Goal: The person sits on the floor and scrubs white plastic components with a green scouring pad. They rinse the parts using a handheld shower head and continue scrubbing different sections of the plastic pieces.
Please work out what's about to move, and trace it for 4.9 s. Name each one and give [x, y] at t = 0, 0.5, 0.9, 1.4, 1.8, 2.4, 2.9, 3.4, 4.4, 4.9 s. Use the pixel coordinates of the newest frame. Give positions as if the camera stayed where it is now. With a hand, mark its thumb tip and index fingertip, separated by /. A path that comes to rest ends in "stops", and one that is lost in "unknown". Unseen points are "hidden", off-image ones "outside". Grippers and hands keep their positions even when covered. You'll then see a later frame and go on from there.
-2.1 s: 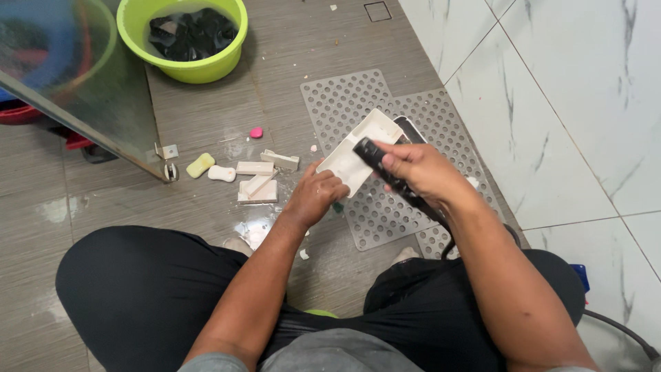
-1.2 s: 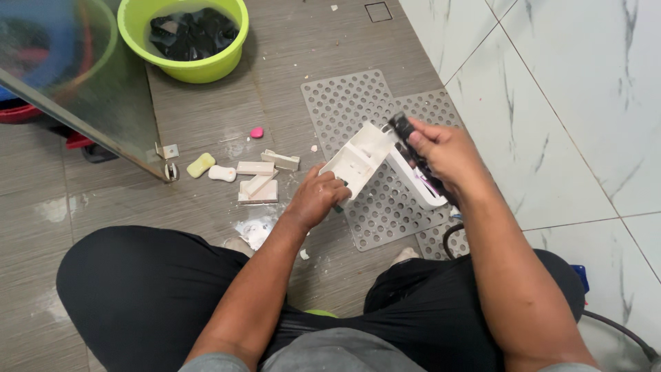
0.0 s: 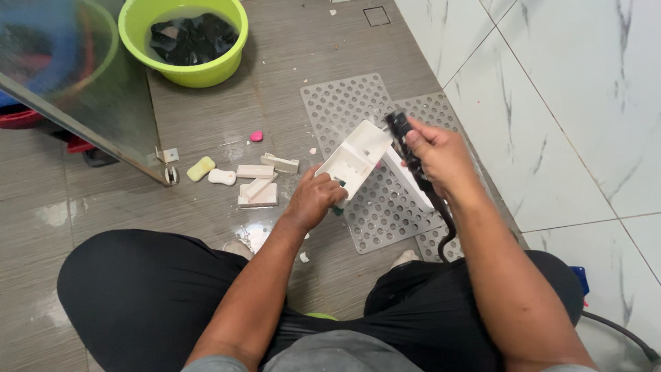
white two-compartment soap holder: [353, 159] [351, 153] [347, 158] [341, 140] [346, 151] [344, 152] [343, 147] [355, 155] [355, 145] [343, 140]
black handheld shower head with hose: [408, 145] [391, 159] [408, 149] [399, 155] [398, 156] [446, 132] [428, 143] [394, 151] [431, 128] [401, 162]
left hand: [335, 192]/[341, 197] [334, 191]/[340, 194] [335, 180]/[326, 163] [299, 162]/[320, 162] [303, 166]/[324, 168] [292, 168]/[310, 169] [288, 161]/[308, 163] [343, 183]/[336, 151] [343, 180]/[344, 186] [325, 181]/[325, 186]
right hand: [407, 132]/[403, 118] [387, 151]/[376, 137] [411, 137]/[395, 135] [399, 156]/[393, 134] [399, 156]/[396, 136] [447, 117]/[439, 104] [430, 126]/[412, 119] [391, 143]/[381, 126] [430, 119]/[432, 106] [388, 168]/[397, 160]

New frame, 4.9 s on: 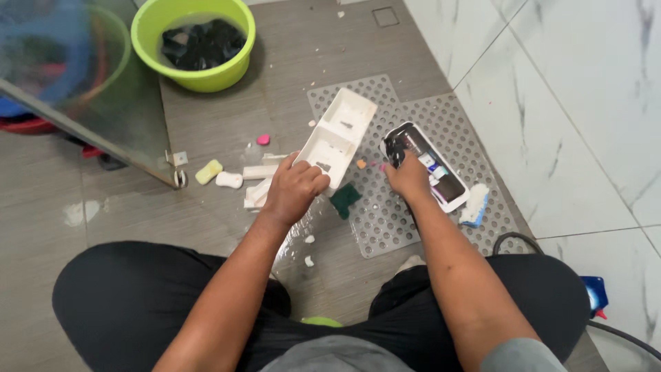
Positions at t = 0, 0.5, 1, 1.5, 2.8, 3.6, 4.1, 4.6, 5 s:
white two-compartment soap holder: [336, 139] [311, 190] [301, 187] [301, 187] [301, 187] [301, 187] [301, 187] [301, 187] [305, 165]
black handheld shower head with hose: [399, 160] [364, 173] [317, 180] [362, 201] [335, 177] [358, 180] [326, 181] [340, 181] [354, 158]
left hand: [318, 181]/[317, 186] [301, 222]/[305, 219] [316, 168]/[317, 173] [366, 197]/[364, 206] [336, 164]/[317, 145] [363, 180]/[346, 155] [318, 164]/[317, 156] [301, 215]/[294, 208] [299, 192]/[286, 183]
right hand: [385, 167]/[395, 159] [350, 173]/[355, 164] [316, 162]/[305, 169] [327, 167]/[324, 179] [332, 156]/[314, 165] [345, 151]/[335, 156] [318, 161]/[309, 172] [330, 172]/[324, 158] [341, 147]/[333, 137]

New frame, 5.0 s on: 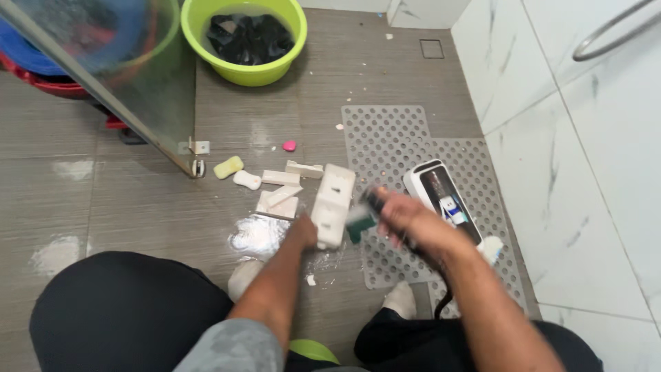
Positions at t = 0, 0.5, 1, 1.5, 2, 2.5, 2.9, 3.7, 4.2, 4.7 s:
white two-compartment soap holder: [333, 206] [406, 179] [402, 156] [397, 186] [402, 190] [402, 199] [388, 199] [394, 175] [392, 153] [423, 178]
black handheld shower head with hose: [390, 217] [438, 211] [443, 215] [439, 212] [417, 219] [441, 211] [427, 199] [402, 253] stops
white ribbed plastic insert: [305, 168] [305, 168] [305, 168] [305, 168] [305, 168] [305, 168] [305, 168] [305, 168] [305, 176] [329, 138]
left hand: [315, 225]/[303, 212] [359, 175]/[360, 169] [354, 177]/[359, 169] [370, 188]/[390, 200] [369, 189]/[386, 199] [373, 204]/[391, 214] [367, 210]/[382, 217] [339, 204]/[332, 195] [300, 191]/[301, 182] [321, 157]/[313, 123]
right hand: [384, 207]/[374, 191] [453, 216]/[426, 182] [462, 231]/[445, 192] [472, 247]/[451, 194] [437, 247]/[417, 206] [463, 219]/[440, 185] [428, 206]/[429, 180] [400, 197]/[410, 188] [381, 180]/[389, 175] [402, 187]/[406, 178]

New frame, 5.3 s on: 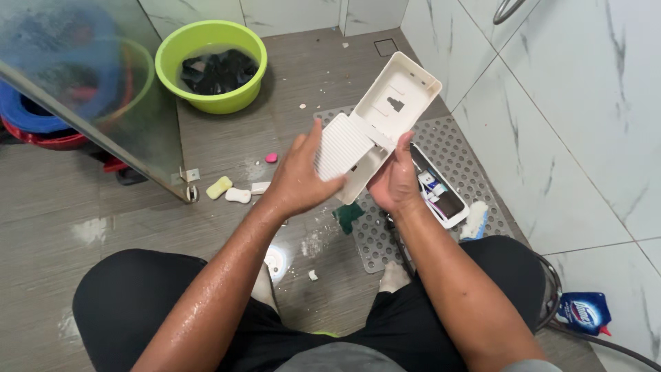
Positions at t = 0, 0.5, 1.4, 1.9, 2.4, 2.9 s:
white two-compartment soap holder: [380, 126] [379, 126] [309, 128] [206, 121] [212, 116] [231, 142]
white ribbed plastic insert: [342, 147] [344, 150] [294, 172] [202, 160] [193, 158] [208, 173]
white ribbed plastic insert: [264, 214] [264, 214] [264, 214] [264, 214] [282, 208] [302, 137]
left hand: [341, 182]/[312, 117] [344, 178]/[320, 125] [306, 149]/[295, 136] [203, 132]/[193, 122] [218, 126]/[197, 109] [237, 150]/[221, 131]
right hand: [413, 133]/[371, 120] [407, 136]/[370, 121] [342, 125]/[309, 133] [289, 238]/[281, 233] [287, 214]/[286, 209] [328, 153]/[317, 127]

